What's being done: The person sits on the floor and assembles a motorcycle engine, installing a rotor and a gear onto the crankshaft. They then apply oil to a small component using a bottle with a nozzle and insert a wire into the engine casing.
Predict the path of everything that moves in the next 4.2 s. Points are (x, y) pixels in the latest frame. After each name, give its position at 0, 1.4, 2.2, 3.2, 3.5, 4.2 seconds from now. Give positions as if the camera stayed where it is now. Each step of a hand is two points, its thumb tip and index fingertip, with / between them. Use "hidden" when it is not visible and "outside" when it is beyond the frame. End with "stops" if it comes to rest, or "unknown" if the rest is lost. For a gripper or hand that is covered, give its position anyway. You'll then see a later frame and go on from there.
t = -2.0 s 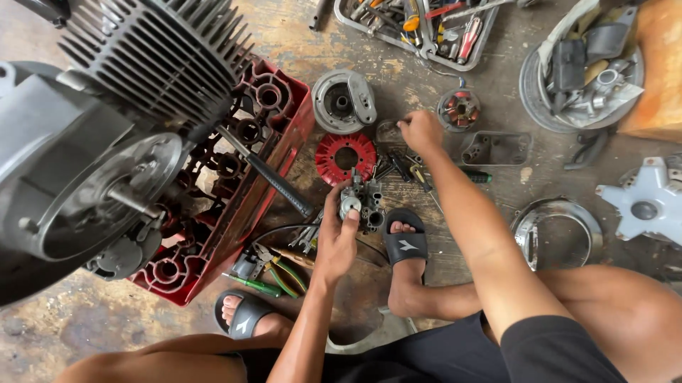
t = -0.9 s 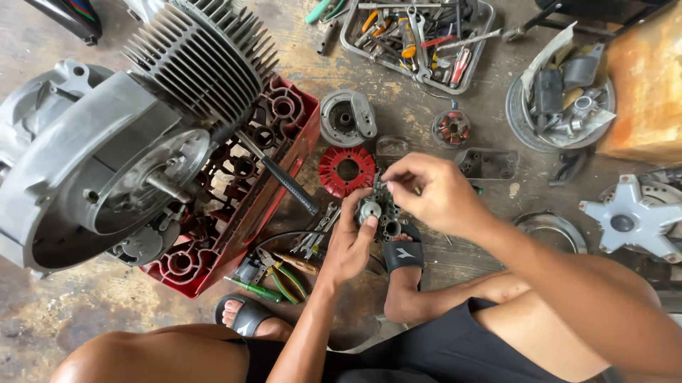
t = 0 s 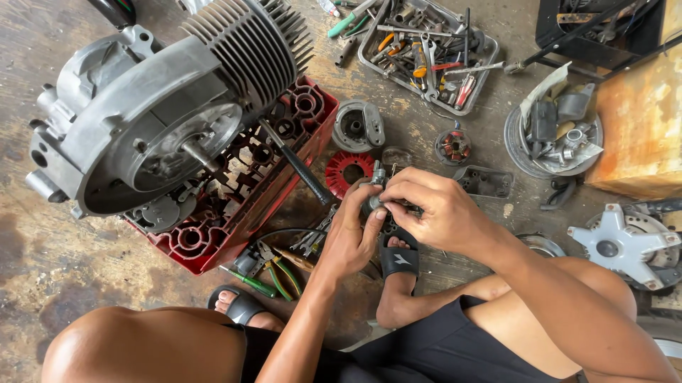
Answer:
grey metal carburetor: (377, 198) (370, 203) (286, 243) (286, 241) (309, 242) (325, 233)
yellow and black screwdriver: hidden hidden (334, 261) (359, 178) (391, 141) (370, 188)
small metal screw: (376, 201) hidden (278, 236) (274, 237) (297, 236) (314, 229)
left hand: (381, 211)/(378, 186) (376, 216)/(373, 186) (279, 250)/(274, 226) (273, 248)/(272, 225) (299, 251)/(297, 225) (312, 246)/(314, 221)
right hand: (392, 201)/(383, 203) (369, 204)/(393, 204) (331, 252)/(343, 251) (344, 203)/(349, 174) (363, 171)/(355, 150) (352, 221)/(339, 192)

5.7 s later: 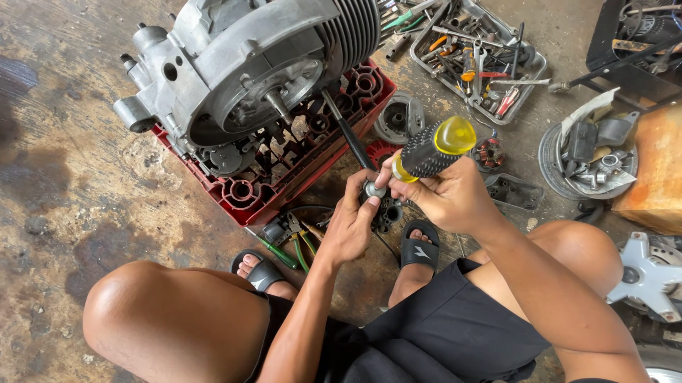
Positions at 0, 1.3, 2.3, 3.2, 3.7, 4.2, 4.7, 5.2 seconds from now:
yellow and black screwdriver: (424, 155) (399, 160) (405, 148) (418, 151) (412, 150) (409, 137) (416, 151) (418, 158)
right hand: (391, 182)/(386, 170) (378, 180)/(377, 191) (381, 173)/(379, 172) (386, 178)/(380, 174) (382, 177)/(379, 174) (394, 180)/(384, 134) (399, 176)/(389, 140) (398, 176)/(393, 148)

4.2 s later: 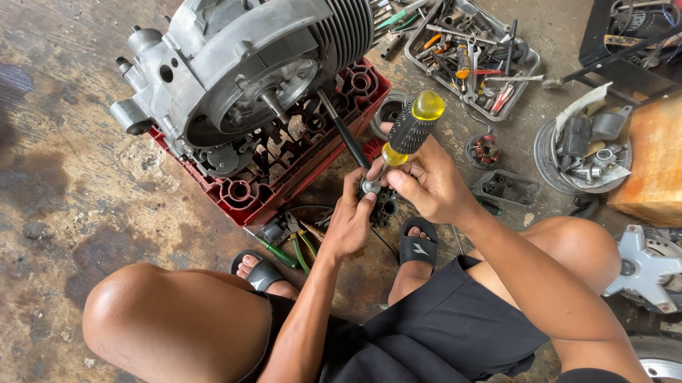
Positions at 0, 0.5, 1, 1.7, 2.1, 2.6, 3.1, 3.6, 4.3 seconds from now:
yellow and black screwdriver: (407, 134) (414, 148) (417, 155) (418, 165) (419, 157) (410, 154) (406, 149) (420, 141) (415, 153)
right hand: (393, 177)/(382, 131) (398, 174)/(387, 137) (396, 174)/(391, 146) (382, 182)/(405, 168) (382, 179)/(395, 158) (382, 180)/(388, 140) (385, 171)/(390, 145) (391, 166)/(397, 153) (395, 173)/(391, 152)

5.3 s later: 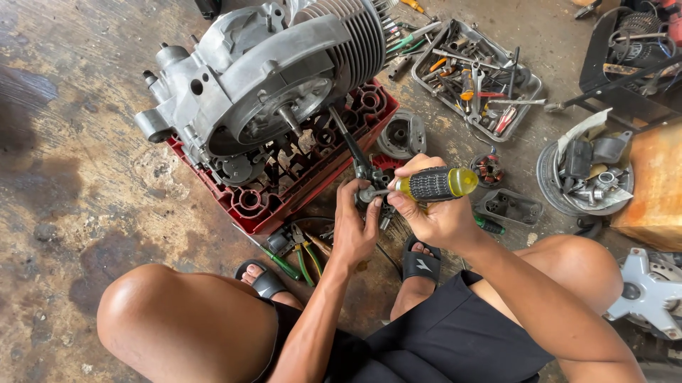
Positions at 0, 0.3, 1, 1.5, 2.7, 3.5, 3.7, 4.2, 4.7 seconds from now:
grey metal carburetor: (373, 194) (371, 192) (365, 189) (365, 189) (370, 192) (375, 199) (374, 198) (370, 192) (400, 200)
yellow and black screwdriver: (426, 185) (431, 197) (428, 195) (432, 192) (424, 142) (416, 153) (413, 154) (497, 109) (434, 186)
left hand: (378, 199)/(367, 185) (374, 197)/(363, 184) (373, 198)/(359, 185) (374, 197)/(362, 185) (371, 199)/(349, 171) (374, 202)/(359, 176) (371, 200)/(355, 173) (347, 186)/(351, 170) (400, 201)/(386, 184)
right hand: (390, 195)/(399, 176) (400, 205)/(402, 186) (396, 198)/(406, 183) (398, 194)/(410, 182) (401, 161)/(402, 162) (392, 174)/(393, 175) (392, 175)/(391, 173) (468, 125)/(473, 111) (426, 204)/(439, 194)

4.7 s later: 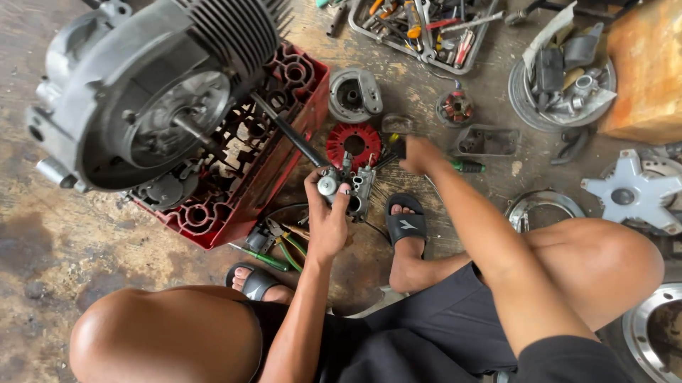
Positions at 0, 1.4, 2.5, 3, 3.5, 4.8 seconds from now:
grey metal carburetor: (347, 186) (381, 176) (403, 89) (404, 92) (408, 88) (408, 88)
yellow and black screwdriver: (399, 146) (400, 180) (400, 180) (400, 180) (400, 180) hidden
round stator plate with coils and wires: (455, 109) (455, 109) (451, 106) (449, 112) (460, 95) (265, 203)
left hand: (348, 187)/(332, 171) (407, 190)/(369, 161) (413, 106)/(395, 77) (414, 108)/(392, 80) (433, 81)/(425, 90) (255, 205)/(258, 219)
right hand: (399, 166)/(410, 150) (407, 113)/(414, 106) (455, 110)/(465, 92) (441, 129)/(447, 99) (450, 102)/(464, 78) (273, 81)/(269, 65)

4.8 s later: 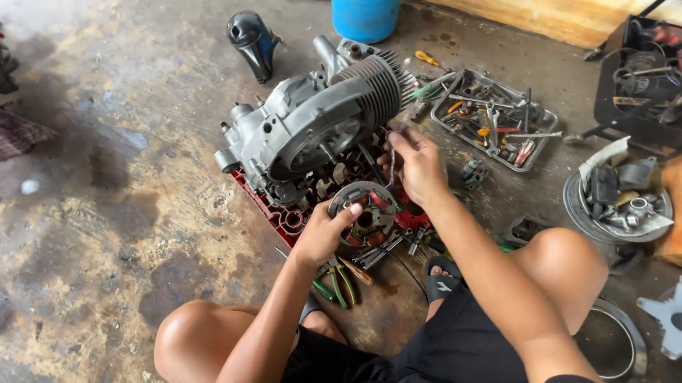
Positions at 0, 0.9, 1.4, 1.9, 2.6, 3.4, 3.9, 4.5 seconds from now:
round stator plate with coils and wires: (363, 215) (324, 207) (317, 214) (305, 216) (293, 212) stops
left hand: (364, 210)/(357, 223) (327, 197)/(322, 211) (318, 206)/(317, 214) (303, 207)/(303, 213) (294, 203)/(293, 205) stops
right hand: (395, 136)/(393, 126) (355, 145)/(357, 128) (350, 146)/(340, 133) (352, 149)/(340, 143) (335, 150)/(329, 147) (329, 145)/(323, 141) (329, 147)/(322, 141) (327, 145)/(318, 141)

